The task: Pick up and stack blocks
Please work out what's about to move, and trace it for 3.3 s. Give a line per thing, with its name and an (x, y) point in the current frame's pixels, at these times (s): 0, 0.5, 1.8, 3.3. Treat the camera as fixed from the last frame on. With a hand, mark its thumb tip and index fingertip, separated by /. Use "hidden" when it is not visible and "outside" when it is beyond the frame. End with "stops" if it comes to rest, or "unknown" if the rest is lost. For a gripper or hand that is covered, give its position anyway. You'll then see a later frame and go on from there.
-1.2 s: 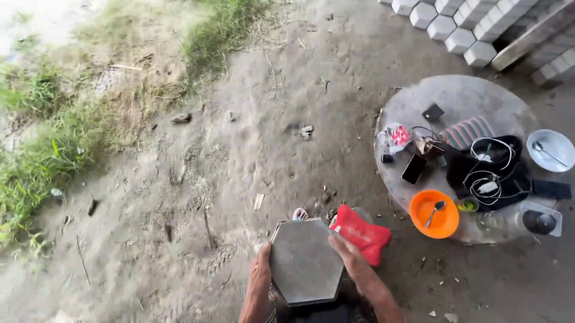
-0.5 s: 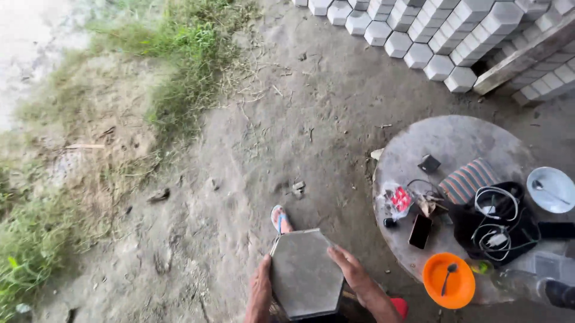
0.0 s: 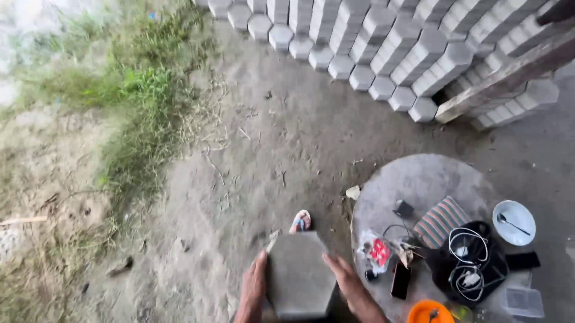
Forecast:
stack of gray hexagonal paving blocks: (299, 274) (316, 148) outside outside
left hand: (262, 255)/(269, 252) (291, 126)/(289, 123) outside outside
right hand: (325, 256)/(326, 252) (336, 137)/(338, 142) outside outside

